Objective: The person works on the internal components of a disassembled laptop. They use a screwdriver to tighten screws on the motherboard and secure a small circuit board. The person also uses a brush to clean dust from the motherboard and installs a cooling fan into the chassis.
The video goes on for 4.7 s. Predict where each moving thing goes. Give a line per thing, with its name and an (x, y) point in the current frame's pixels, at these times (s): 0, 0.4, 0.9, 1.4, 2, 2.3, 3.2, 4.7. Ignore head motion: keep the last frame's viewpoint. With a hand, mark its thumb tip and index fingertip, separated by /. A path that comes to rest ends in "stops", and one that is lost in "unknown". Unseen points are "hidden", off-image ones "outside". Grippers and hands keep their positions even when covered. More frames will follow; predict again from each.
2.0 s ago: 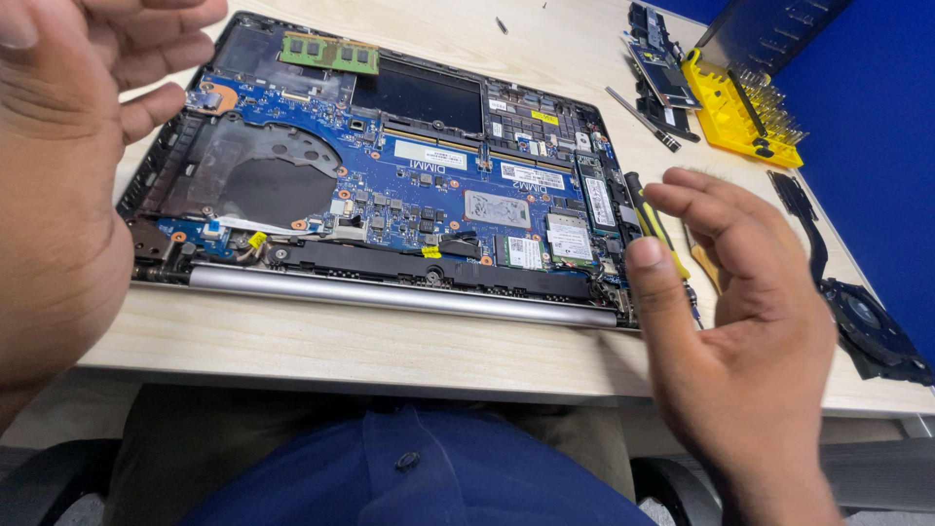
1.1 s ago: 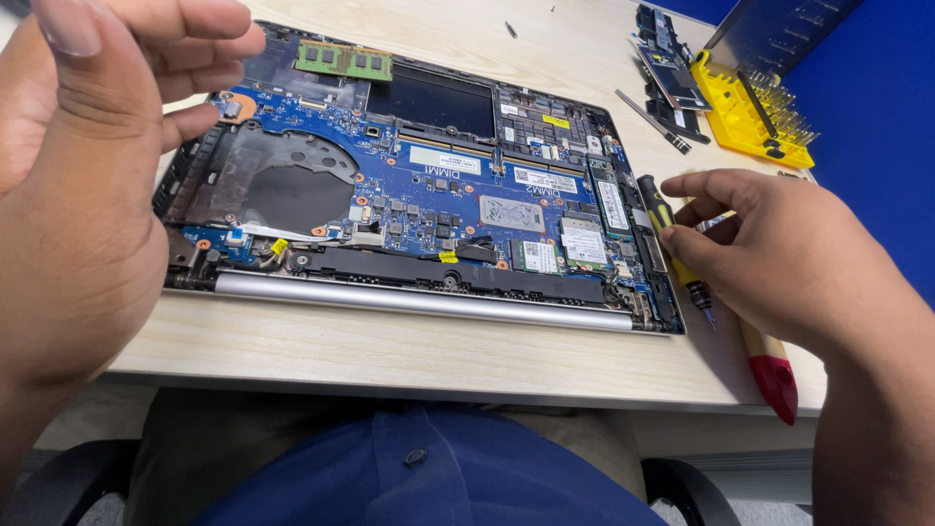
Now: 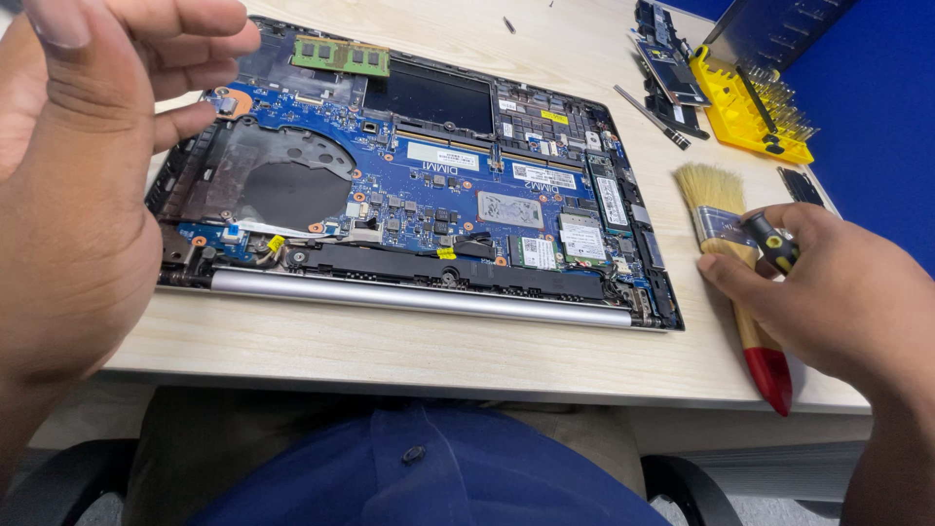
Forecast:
yellow and black screwdriver: (783, 256) (820, 250) (837, 245) (806, 164) (621, 70) (559, 23) (562, 54) (657, 65)
wooden paintbrush with red tip: (735, 275) (768, 265) (771, 258) (774, 245) stops
left hand: (77, 46)/(226, 61) (72, 58)/(225, 65) (100, 63)/(229, 64) (120, 22)/(268, 70) outside/(377, 3) (363, 8)/(353, 15) (363, 18)/(354, 24) (356, 27)/(290, 71)
right hand: (710, 266)/(788, 246) (738, 263)/(799, 257) (760, 225)/(816, 214) (934, 110)/(817, 149) (666, 11)/(636, 42) outside outside/(578, 11) outside/(630, 9)

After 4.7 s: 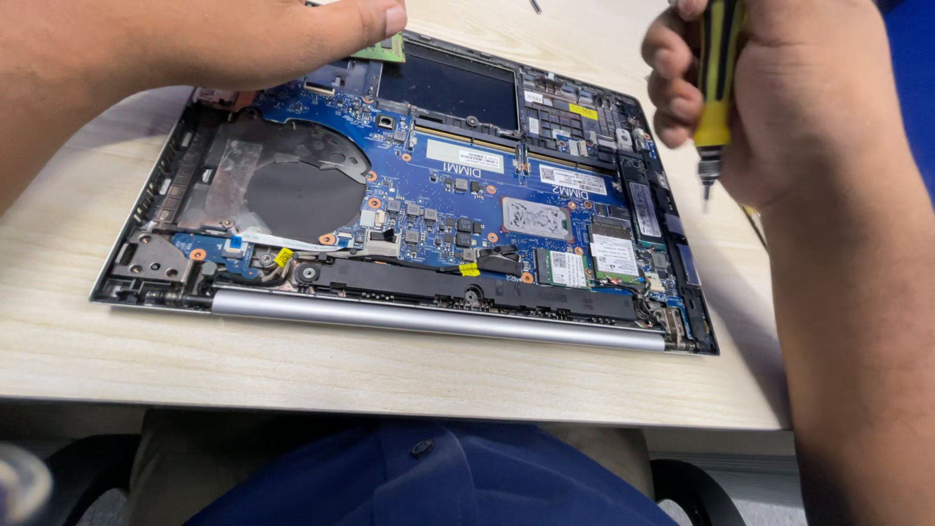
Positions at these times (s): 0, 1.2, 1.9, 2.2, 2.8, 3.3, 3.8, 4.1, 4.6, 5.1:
yellow and black screwdriver: (716, 80) (704, 211) (715, 250) stops
black laptop cooling fan: hidden outside outside outside outside outside outside outside (510, 259) (324, 230)
left hand: (372, 23)/(296, 70) (405, 47)/(397, 27) (411, 60)/(398, 43) (410, 55)/(397, 44) (409, 50)/(396, 40) (411, 50)/(394, 41) (407, 52)/(394, 44) (394, 32)/(378, 30) (380, 38)/(364, 84) (332, 111)/(238, 160)
right hand: outside/(701, 23) (695, 217)/(720, 187) (846, 284)/(912, 280) (856, 310)/(918, 303) (863, 324)/outside (880, 307)/outside (875, 307)/outside (888, 275)/outside (495, 319)/outside (421, 300)/outside

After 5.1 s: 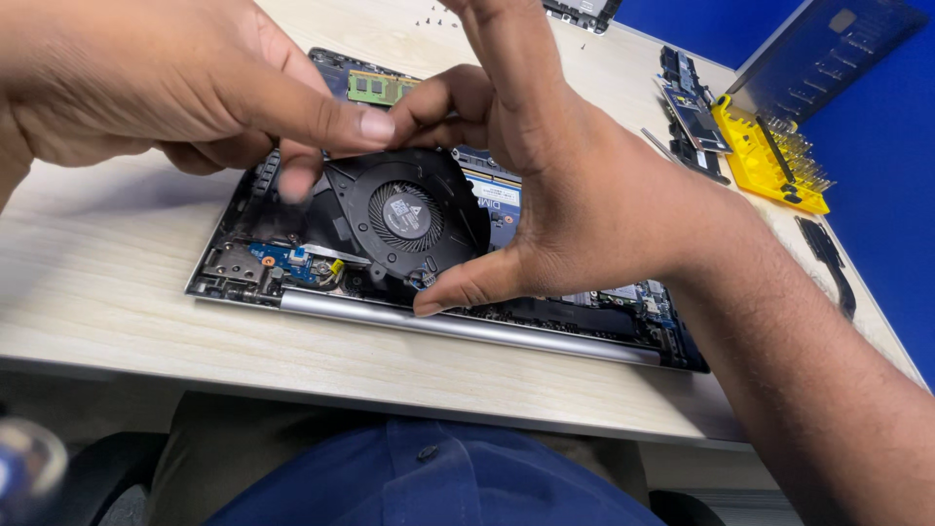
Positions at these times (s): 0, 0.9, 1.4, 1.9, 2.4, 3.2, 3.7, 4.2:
black laptop cooling fan: (403, 216) (323, 187) (343, 177) (332, 191) (333, 194) stops
left hand: (376, 136)/(292, 175) (268, 176)/(218, 203) (247, 109)/(249, 121) (280, 152)/(280, 126) (279, 156)/(278, 127) (273, 152)/(275, 125) (292, 205)/(285, 163) (289, 238)/(284, 143)
right hand: (447, 299)/outside (337, 251)/(339, 128) (383, 236)/(376, 135) (356, 246)/(361, 149) (355, 250)/(359, 157) (358, 253)/(355, 170) (369, 221)/(380, 130) (363, 251)/(376, 161)

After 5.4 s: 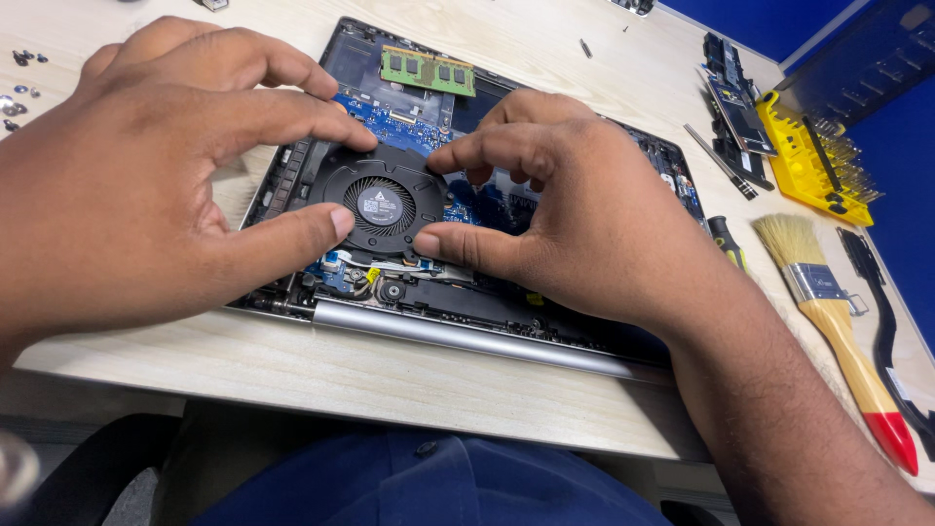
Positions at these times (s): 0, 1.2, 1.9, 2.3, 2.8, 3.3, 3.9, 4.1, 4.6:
black laptop cooling fan: (378, 205) (380, 204) (386, 203) (386, 201) (389, 195) (390, 195) (395, 191) (396, 191) (370, 179)
left hand: (331, 230)/(339, 150) (264, 138)/(284, 70) (196, 100)/(259, 102) (203, 102)/(263, 121) (253, 120)/(279, 130) (283, 154)/(306, 159) (288, 156)/(311, 149) (289, 158)/(312, 151) (266, 135)/(296, 131)
right hand: (419, 262)/(433, 165) (409, 254)/(420, 156) (402, 274)/(418, 143) (403, 261)/(424, 143) (399, 260)/(427, 132) (413, 271)/(419, 119) (407, 260)/(419, 131) (411, 263)/(420, 130) (385, 242)/(396, 115)

